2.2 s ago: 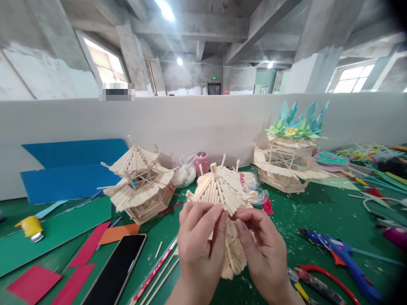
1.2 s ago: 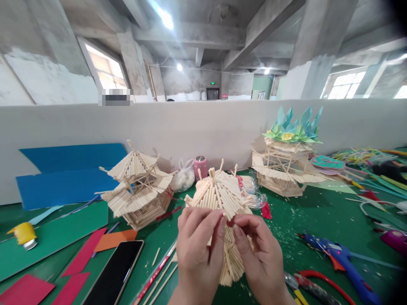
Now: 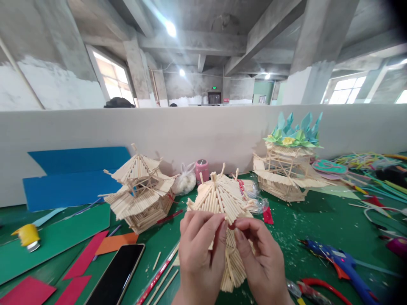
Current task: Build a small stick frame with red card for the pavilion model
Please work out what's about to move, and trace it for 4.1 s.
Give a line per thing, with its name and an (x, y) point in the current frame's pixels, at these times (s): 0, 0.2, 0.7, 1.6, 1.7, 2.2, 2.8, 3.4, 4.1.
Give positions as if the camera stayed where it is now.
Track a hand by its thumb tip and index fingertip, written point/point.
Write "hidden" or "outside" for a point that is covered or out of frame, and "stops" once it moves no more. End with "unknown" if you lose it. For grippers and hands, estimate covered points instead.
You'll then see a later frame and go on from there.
right hand: (239, 234)/(236, 228) (239, 234)/(236, 228) (239, 234)/(236, 228) (239, 235)/(237, 228) (239, 234)/(237, 229) (259, 241)/(254, 262) (274, 250)/(267, 270) (265, 295)/(259, 286) outside

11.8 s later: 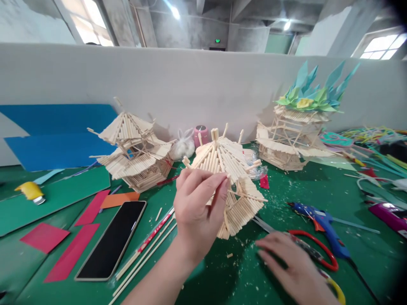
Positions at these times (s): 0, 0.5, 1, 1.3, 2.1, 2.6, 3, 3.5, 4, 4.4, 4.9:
tiny wooden stick piece: (230, 255) (238, 249) (256, 237) (243, 179) (227, 171) stops
right hand: (267, 251)/(258, 244) (232, 254)/(231, 260) (255, 236)/(250, 237) (247, 189)/(243, 187) (237, 180)/(231, 177) (236, 177)/(228, 176) (236, 177)/(227, 177) (239, 182)/(229, 171) (236, 182)/(224, 170) stops

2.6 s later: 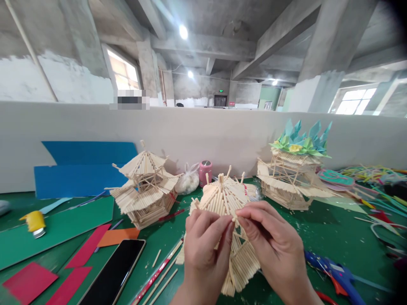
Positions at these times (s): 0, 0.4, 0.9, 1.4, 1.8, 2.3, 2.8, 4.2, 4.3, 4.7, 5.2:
right hand: (242, 221)/(236, 220) (242, 221)/(235, 222) (245, 226)/(237, 216) (243, 226)/(232, 215) (241, 225)/(231, 214) (242, 226)/(231, 216) (242, 225)/(231, 216) (240, 229)/(229, 213) (239, 228)/(229, 211) (242, 224)/(230, 210) (238, 221)/(224, 221)

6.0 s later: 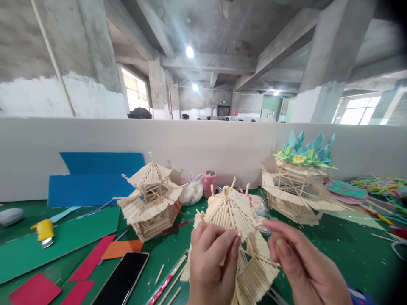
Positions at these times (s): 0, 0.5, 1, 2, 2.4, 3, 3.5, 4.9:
wooden stick pavilion model: (232, 248) (232, 248) (232, 248) (232, 248) (232, 248) (232, 248) (237, 251) (235, 273)
left hand: (232, 244)/(241, 239) (232, 243)/(240, 238) (234, 242)/(237, 234) (207, 287)/(215, 275) outside (181, 295)/(189, 288) (187, 269)/(200, 269) (184, 224)/(203, 225)

